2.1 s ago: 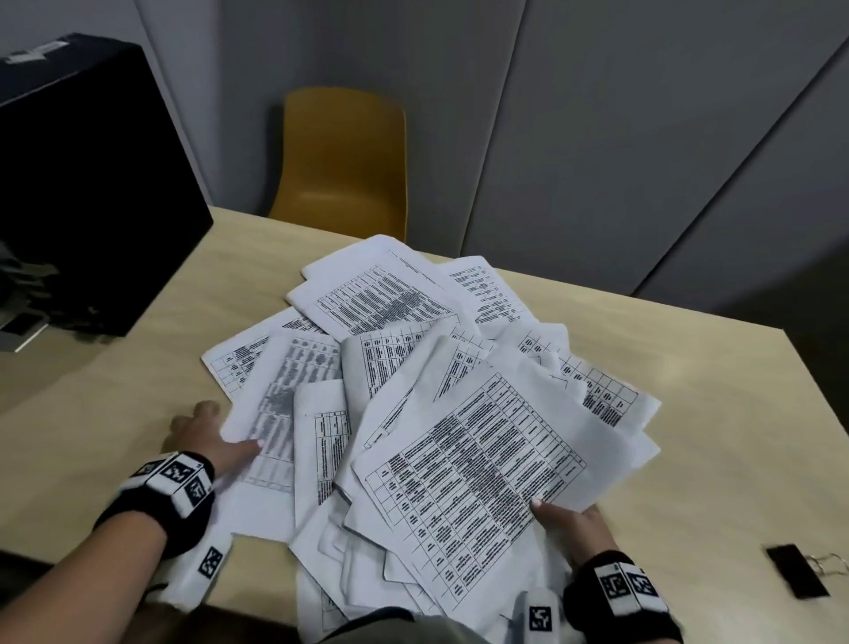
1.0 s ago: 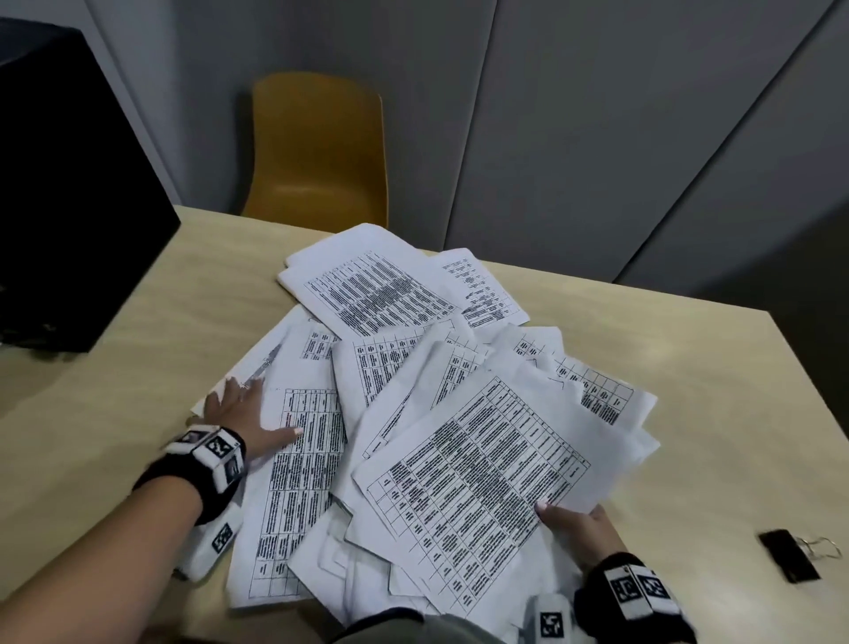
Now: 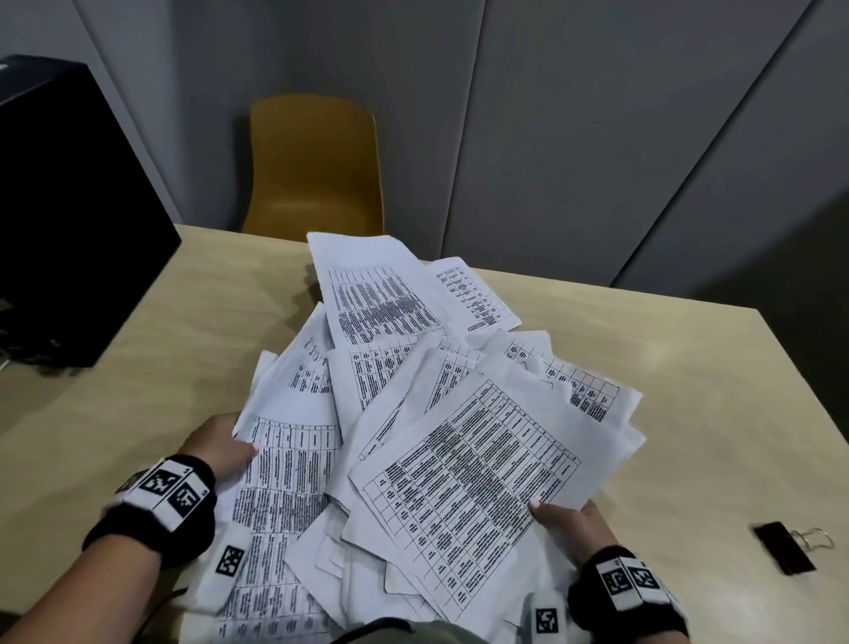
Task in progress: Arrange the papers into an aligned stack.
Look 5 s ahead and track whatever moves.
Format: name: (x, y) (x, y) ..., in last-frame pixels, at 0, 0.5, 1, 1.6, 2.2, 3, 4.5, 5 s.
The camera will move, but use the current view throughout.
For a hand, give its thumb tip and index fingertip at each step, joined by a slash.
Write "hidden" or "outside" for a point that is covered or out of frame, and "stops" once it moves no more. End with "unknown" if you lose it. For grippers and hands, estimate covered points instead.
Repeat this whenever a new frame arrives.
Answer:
stack of printed papers: (424, 449) (384, 450) (414, 429) (445, 464) (472, 435) (479, 449) stops
left hand: (254, 443)/(254, 440) (172, 390)/(173, 392) (327, 360)/(332, 352) (394, 442)/(384, 421) (360, 330)/(353, 324) (370, 404)/(367, 368) (337, 419)/(345, 408) (360, 427)/(347, 409)
right hand: (534, 503)/(566, 500) (522, 507)/(560, 505) (507, 507)/(545, 506) (514, 505)/(538, 497) (533, 504)/(527, 505) (551, 519)/(547, 522) (544, 519)/(552, 517) (550, 517)/(556, 521)

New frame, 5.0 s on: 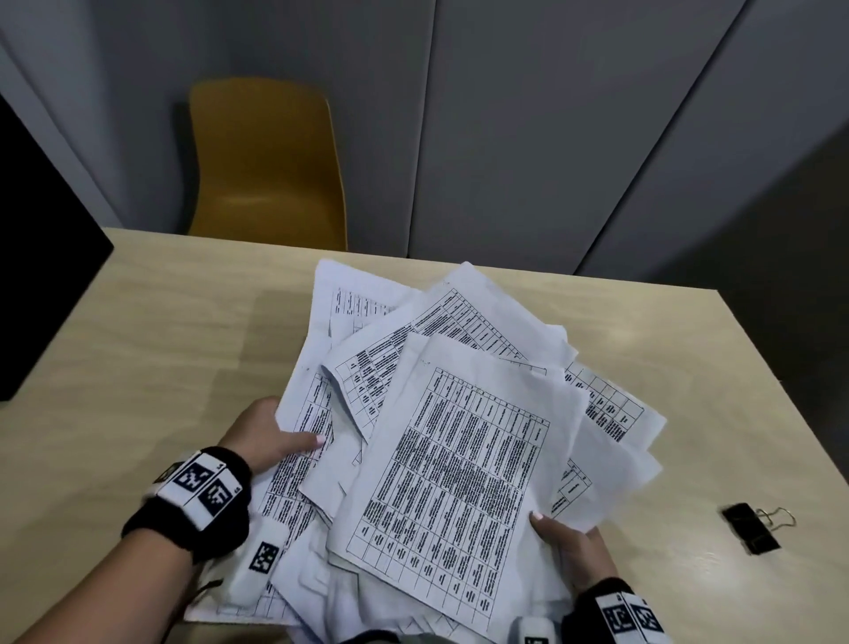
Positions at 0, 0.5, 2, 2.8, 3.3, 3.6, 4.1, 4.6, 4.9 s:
stack of printed papers: (448, 454) (445, 453) (297, 443) (368, 444) (383, 448) (387, 445) (374, 460) (382, 439) (386, 254)
left hand: (324, 446)/(310, 426) (366, 459)/(361, 440) (238, 502)/(241, 505) (310, 485)/(289, 469) (323, 480)/(307, 459) (323, 498)/(317, 473) (277, 446)/(292, 443) (313, 456)/(303, 447) (321, 341)/(316, 352)
right hand: (528, 521)/(533, 522) (520, 522)/(520, 512) (474, 482)/(455, 463) (441, 498)/(450, 471) (462, 501)/(457, 473) (465, 504)/(464, 479) (461, 450)/(473, 446) (459, 461)/(476, 442) (490, 356)/(509, 333)

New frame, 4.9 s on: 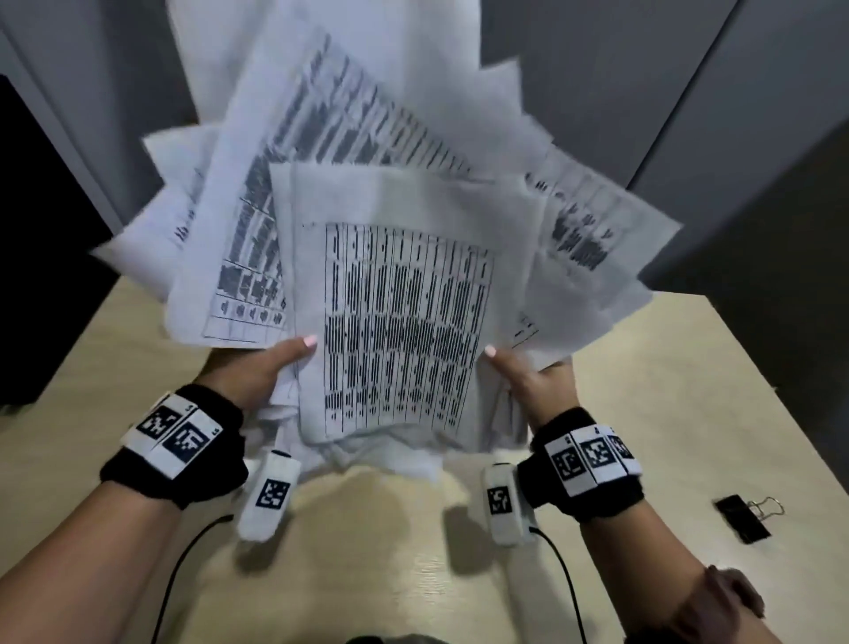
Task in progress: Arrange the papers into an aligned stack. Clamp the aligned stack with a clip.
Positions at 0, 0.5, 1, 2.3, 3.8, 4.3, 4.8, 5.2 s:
stack of printed papers: (391, 259) (398, 323) (417, 302) (402, 317) (398, 333) (404, 306) (418, 318) (423, 327)
left hand: (333, 338)/(327, 350) (322, 363)/(306, 348) (352, 370)/(334, 332) (327, 374)/(309, 331) (329, 362)/(313, 334) (332, 393)/(334, 336) (272, 332)/(198, 291) (269, 337)/(271, 337)
right hand: (488, 352)/(506, 331) (483, 382)/(498, 376) (485, 376)/(483, 377) (497, 372)/(505, 358) (471, 385)/(492, 345) (499, 367)/(508, 342) (502, 364)/(517, 355) (504, 362)/(505, 358)

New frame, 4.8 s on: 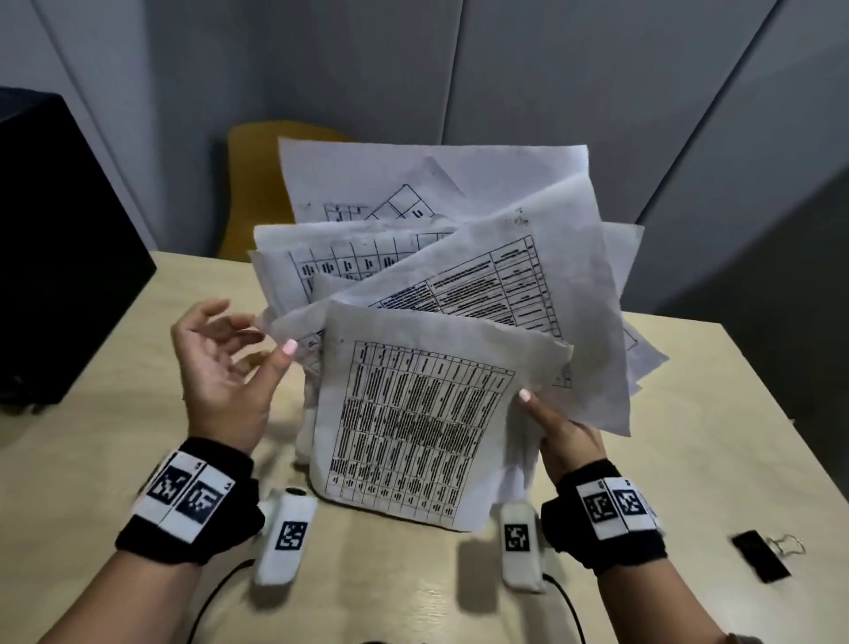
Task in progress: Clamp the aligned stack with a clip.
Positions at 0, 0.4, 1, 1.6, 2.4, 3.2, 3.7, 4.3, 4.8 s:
stack of printed papers: (438, 339) (443, 348) (448, 366) (438, 354) (419, 317) (400, 357) (397, 357) (395, 352) (409, 369)
left hand: (297, 347)/(231, 306) (294, 352)/(296, 352) (337, 443)/(325, 431) (371, 374)/(357, 350) (349, 389)/(334, 350) (323, 389)/(320, 394) (320, 391)/(322, 391) (335, 392)/(313, 419) (346, 420)/(319, 424)
right hand: (518, 388)/(533, 379) (522, 385)/(520, 381) (539, 404)/(549, 382) (518, 391)/(540, 381) (507, 398)/(520, 379) (575, 433)/(590, 435) (565, 423)/(554, 407) (510, 404)/(495, 378) (505, 418)/(510, 369)

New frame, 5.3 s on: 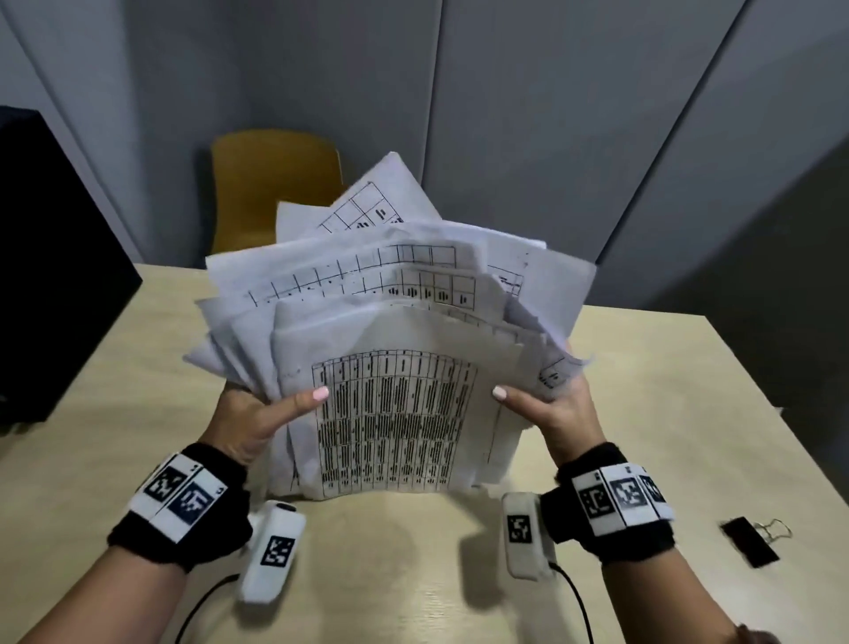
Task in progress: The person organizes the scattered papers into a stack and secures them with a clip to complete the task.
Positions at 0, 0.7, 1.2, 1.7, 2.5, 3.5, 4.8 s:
stack of printed papers: (395, 352) (392, 353) (389, 353) (388, 366) (389, 377) (397, 378) (411, 366)
left hand: (335, 396)/(320, 356) (314, 372)/(311, 363) (309, 375)/(311, 360) (313, 395)/(313, 374) (313, 406)/(316, 371) (322, 379)/(307, 388) (338, 373)/(324, 347)
right hand: (491, 393)/(513, 329) (563, 357)/(582, 325) (541, 410)/(539, 393) (580, 336)/(583, 322) (408, 232)/(416, 226) (496, 412)/(566, 308) (490, 388)/(504, 367)

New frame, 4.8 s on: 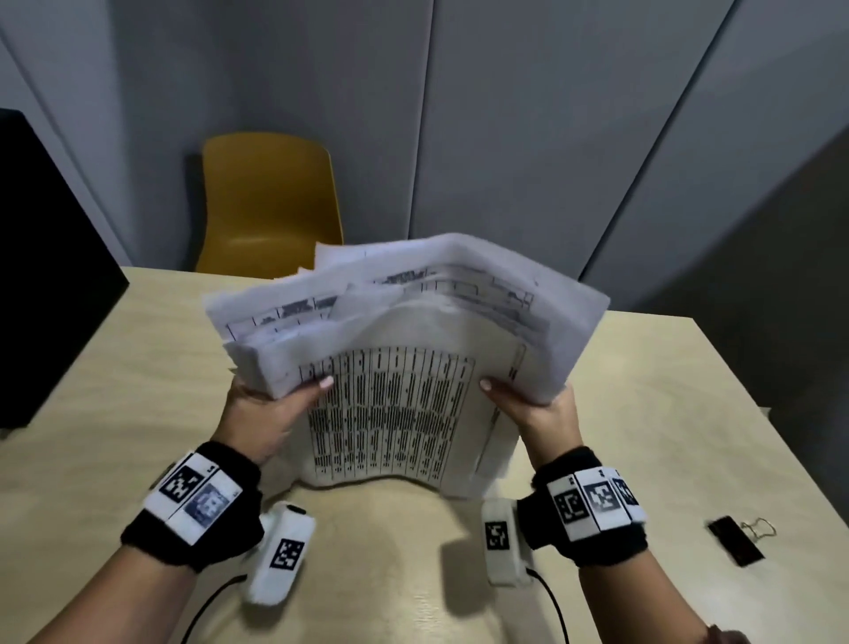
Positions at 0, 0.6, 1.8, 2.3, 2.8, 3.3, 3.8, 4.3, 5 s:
stack of printed papers: (401, 369) (398, 371) (386, 394) (399, 407) (404, 380) (410, 391) (402, 380) (398, 378) (409, 376)
left hand: (327, 377)/(313, 351) (320, 383)/(314, 358) (322, 401)/(323, 364) (323, 403)/(321, 383) (330, 388)/(315, 341) (334, 397)/(308, 346) (315, 377)/(307, 354) (311, 373)/(304, 356) (354, 380)/(342, 374)
right hand: (479, 391)/(493, 370) (548, 391)/(557, 394) (491, 321)/(455, 317) (475, 422)/(491, 376) (468, 410)/(500, 364) (488, 405)/(522, 356) (544, 373)/(564, 354) (559, 340)/(585, 317) (452, 402)/(463, 384)

